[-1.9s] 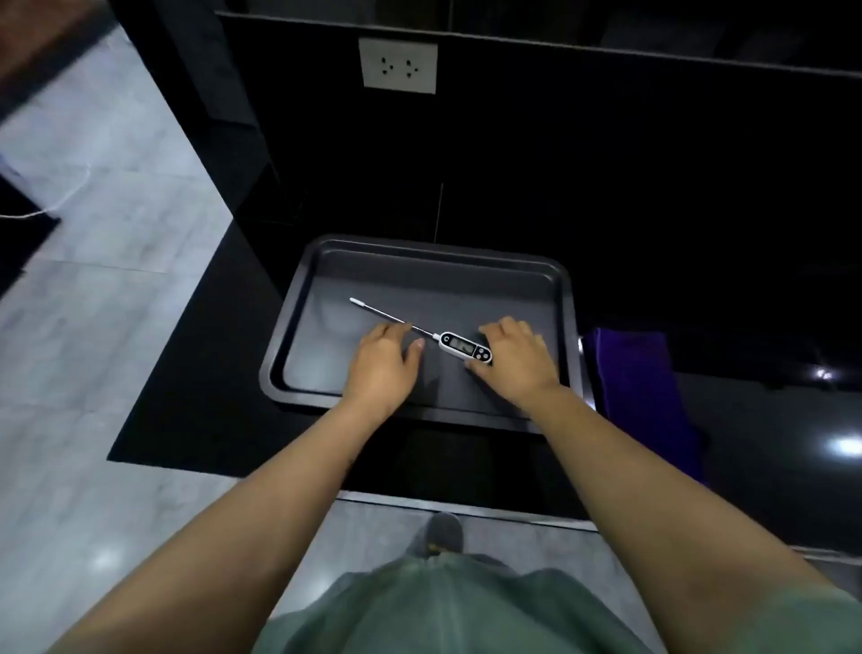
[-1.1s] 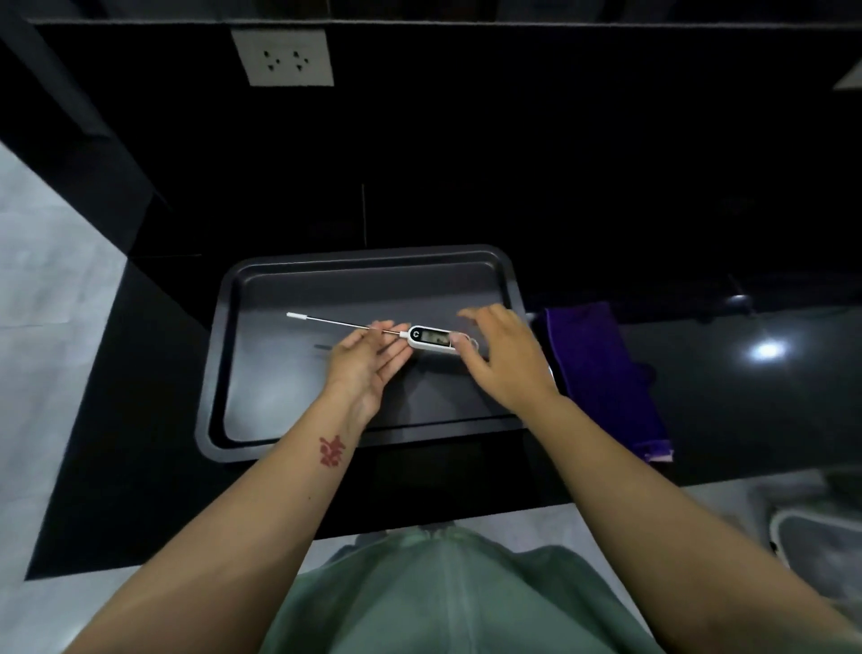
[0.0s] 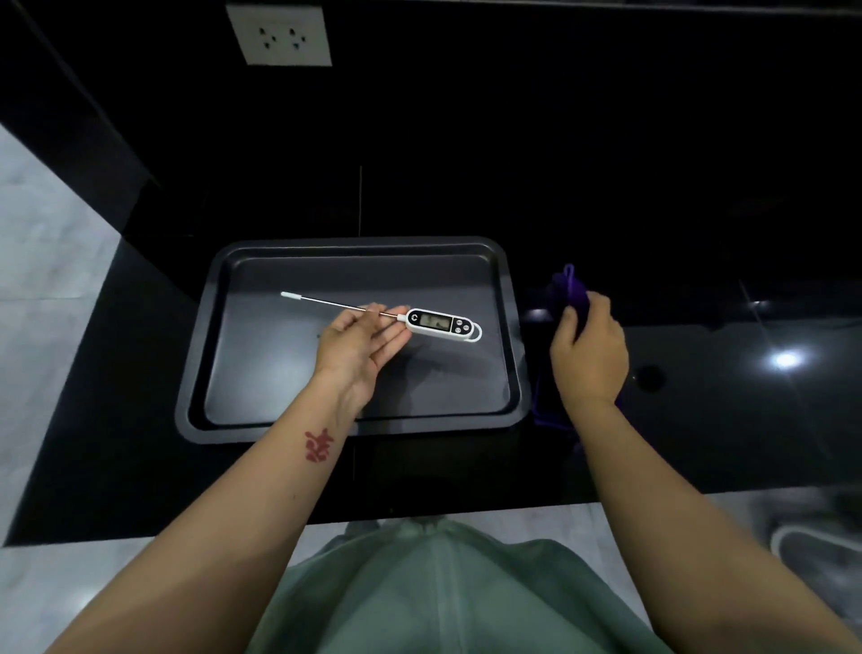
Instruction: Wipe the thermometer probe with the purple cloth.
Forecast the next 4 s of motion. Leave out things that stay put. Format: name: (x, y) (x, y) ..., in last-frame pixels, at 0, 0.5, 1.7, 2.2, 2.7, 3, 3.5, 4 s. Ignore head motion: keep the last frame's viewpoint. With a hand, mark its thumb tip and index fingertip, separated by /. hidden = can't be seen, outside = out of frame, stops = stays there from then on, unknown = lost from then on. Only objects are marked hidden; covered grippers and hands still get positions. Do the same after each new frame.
white digital probe thermometer: (408, 318) (376, 307) (358, 320) (362, 315) (349, 316) (350, 319) (342, 311) (374, 306)
purple cloth: (568, 344) (431, 342) (395, 371) (404, 371) (396, 378) (393, 380) (397, 377) (412, 374)
left hand: (377, 309)/(384, 309) (345, 300)/(349, 296) (290, 268)/(290, 281) (291, 258)/(297, 272) (278, 254)/(283, 272) (285, 256)/(290, 272) (284, 244)/(279, 266) (316, 247)/(329, 251)
right hand: (573, 312)/(584, 299) (438, 312)/(430, 290) (384, 307)/(386, 317) (389, 301)/(390, 320) (380, 304)/(379, 333) (374, 308)/(367, 337) (382, 299)/(373, 327) (392, 283)/(388, 311)

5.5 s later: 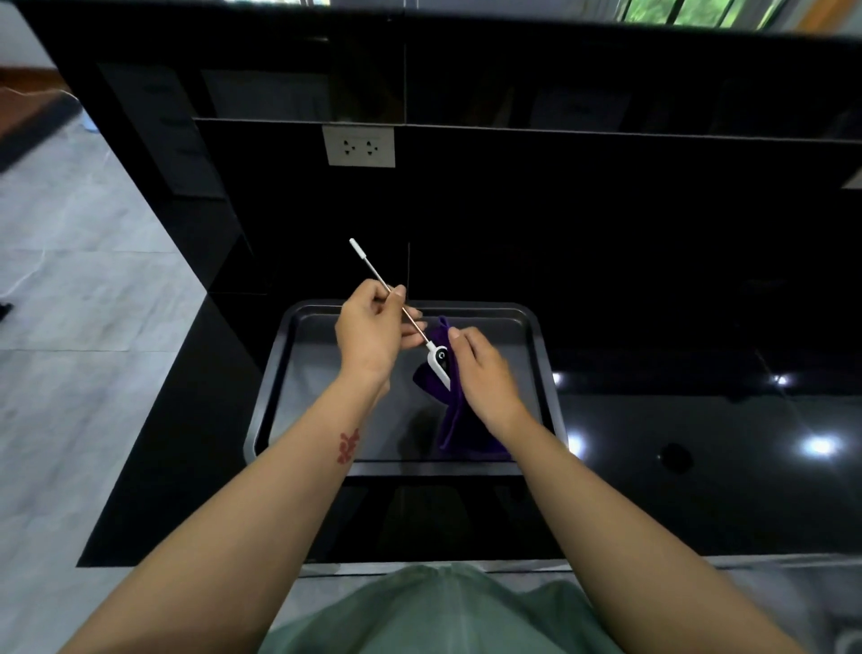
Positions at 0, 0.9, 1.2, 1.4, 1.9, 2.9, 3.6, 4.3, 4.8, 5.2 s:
white digital probe thermometer: (434, 351) (420, 336) (408, 322) (410, 315) (375, 293) (461, 363) (453, 349) (452, 348) (449, 352) (417, 349)
purple cloth: (455, 402) (447, 397) (452, 396) (447, 395) (459, 400) (490, 336) (479, 360) (492, 327) (485, 332) (484, 369)
left hand: (397, 288)/(400, 307) (376, 275)/(378, 290) (359, 262)/(362, 279) (378, 265)/(381, 274) (389, 301)/(394, 314) (456, 389)/(459, 387) (450, 374)/(451, 378) (444, 372)/(445, 377) (442, 377)/(443, 382) (407, 365)/(412, 374)
right hand: (451, 329)/(441, 349) (449, 335)/(445, 345) (452, 335)/(446, 343) (453, 332)/(445, 338) (470, 345)/(478, 353) (495, 298)/(486, 301) (471, 313)/(466, 315) (495, 286)/(488, 291) (487, 294)/(480, 297) (503, 312)/(492, 314)

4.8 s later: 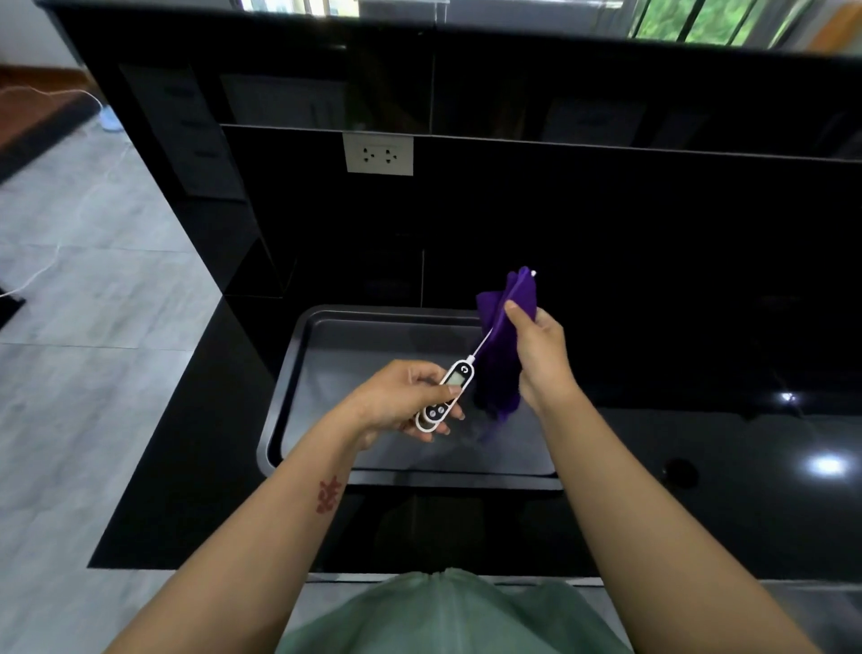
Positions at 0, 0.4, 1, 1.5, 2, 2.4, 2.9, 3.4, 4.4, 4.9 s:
white digital probe thermometer: (467, 364) (434, 359) (408, 370) (410, 367) (446, 390) (461, 389) (459, 379) (450, 388) (408, 436) (525, 443)
purple cloth: (502, 344) (500, 381) (521, 365) (527, 367) (496, 362) (501, 357) (491, 355) (488, 362) (516, 403) (601, 435)
left hand: (460, 388)/(460, 394) (424, 376)/(429, 384) (393, 378)/(399, 392) (395, 372)/(397, 392) (440, 405)/(431, 416) (460, 413)/(448, 419) (462, 403)/(450, 409) (451, 413)/(441, 420) (400, 447)/(397, 457) (532, 472)/(522, 482)
right hand: (506, 306)/(498, 309) (521, 324)/(510, 326) (510, 314)/(505, 318) (518, 324)/(509, 317) (509, 319)/(501, 318) (505, 314)/(500, 314) (492, 315)/(484, 316) (490, 322)/(484, 323) (510, 356)/(506, 355) (618, 380)/(608, 388)

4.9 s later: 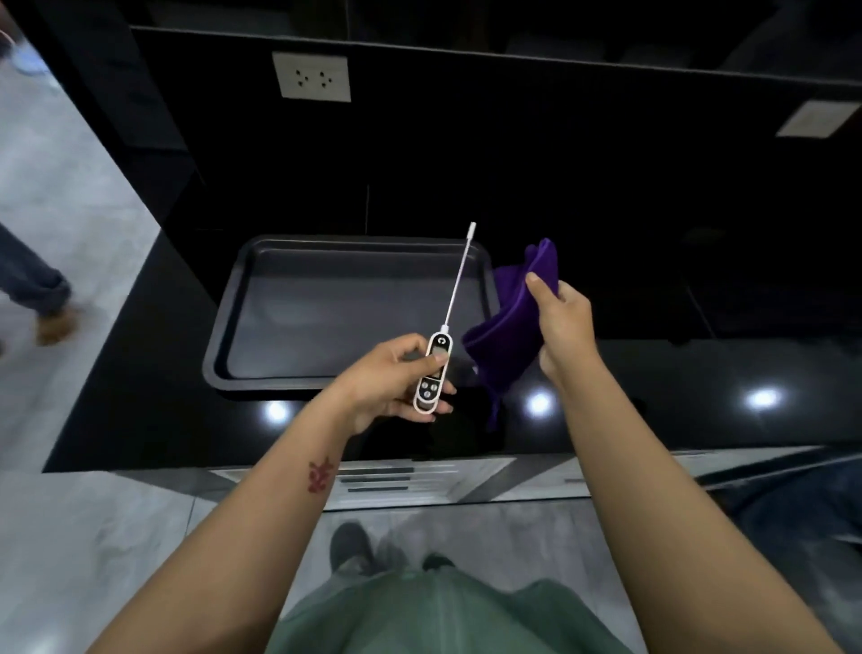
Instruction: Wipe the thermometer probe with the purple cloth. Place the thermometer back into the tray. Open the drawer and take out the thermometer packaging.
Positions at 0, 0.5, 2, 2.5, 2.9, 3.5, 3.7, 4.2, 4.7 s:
white digital probe thermometer: (443, 333) (454, 346) (378, 333) (368, 335) stops
purple cloth: (513, 326) (558, 379) stops
left hand: (447, 354)/(440, 364) (460, 361)/(456, 373) (358, 322)/(340, 299) (379, 355)/(359, 321) (379, 375)/(351, 340) (342, 477)/(300, 442) (314, 518)/(272, 491) (341, 466)/(355, 480) (319, 472)/(369, 471)
right hand: (528, 276)/(519, 284) (548, 321)/(553, 322) (408, 344)/(411, 329) (408, 341)/(412, 310) (432, 366)/(439, 331) (462, 440)/(481, 400) (464, 447)/(485, 408) stops

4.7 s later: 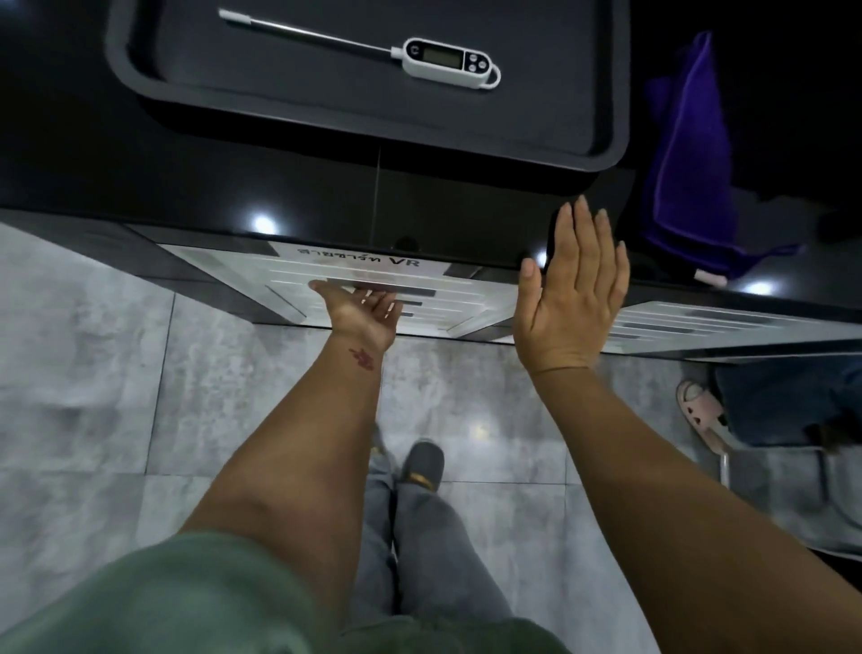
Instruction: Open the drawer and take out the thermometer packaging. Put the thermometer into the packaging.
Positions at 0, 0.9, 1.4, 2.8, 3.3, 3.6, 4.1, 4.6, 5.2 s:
white digital probe thermometer: (404, 54) (404, 54) (404, 54) (404, 54) (404, 54) (404, 54) (404, 54) (404, 54) (420, 37)
white drawer: (381, 287) (363, 347) (389, 343) stops
white cardboard packaging backing: hidden (351, 394) (351, 394) (393, 382) (432, 248) (383, 164) (353, 119) (377, 88) (377, 88)
clear plastic blister packaging: hidden (352, 364) (352, 364) (394, 358) (440, 125) outside outside outside outside
left hand: (315, 274)/(380, 283) (298, 416)/(354, 401) (296, 355)/(244, 336) (356, 358)/(349, 332) (441, 239)/(406, 243) (344, 147)/(355, 173) (332, 118)/(360, 113) outside (316, 22)/(311, 12)
right hand: (540, 255)/(580, 208) (539, 259)/(574, 207) (434, 379)/(444, 333) (449, 392)/(470, 379) (512, 339)/(528, 326) (513, 181)/(490, 189) (550, 49)/(533, 38) (441, 31)/(439, 33) (460, 58)/(472, 35)

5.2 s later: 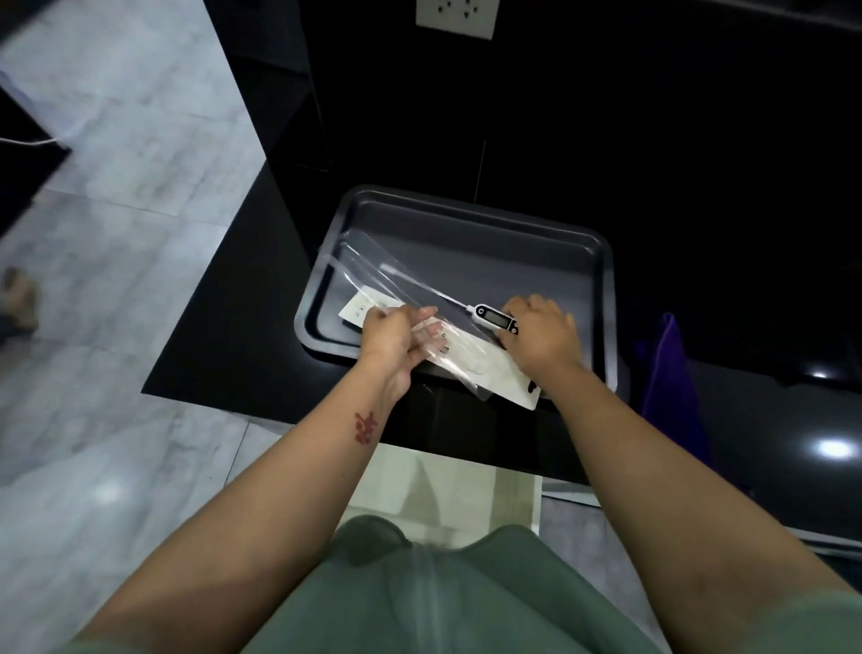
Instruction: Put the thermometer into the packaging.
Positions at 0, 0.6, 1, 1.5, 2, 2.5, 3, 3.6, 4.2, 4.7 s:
white digital probe thermometer: (474, 310) (441, 310) (436, 306) (435, 306) (429, 314) (410, 313) (330, 310) (345, 300) (346, 294) (347, 294)
white cardboard packaging backing: (448, 349) (448, 349) (448, 349) (448, 349) (448, 349) (448, 349) (447, 356) (504, 325) (530, 362) (526, 360)
clear plastic blister packaging: (408, 314) (401, 302) (401, 303) (399, 304) (399, 301) (392, 301) (308, 297) (316, 294) (314, 283) (313, 283)
left hand: (414, 319)/(412, 310) (430, 316)/(411, 304) (423, 313)/(424, 306) (415, 307)/(426, 310) (402, 297)/(419, 294) (412, 306)/(418, 305) (326, 297)/(327, 298) (341, 293)/(344, 288) (343, 288)/(345, 287) (346, 288)/(353, 285)
right hand: (499, 326)/(508, 309) (471, 335)/(473, 309) (460, 335)/(463, 315) (473, 332)/(451, 292) (473, 316)/(474, 283) (451, 313)/(454, 331) (413, 341)/(440, 320) (478, 291)/(505, 318) (462, 329)/(505, 337) (460, 324)/(505, 327)

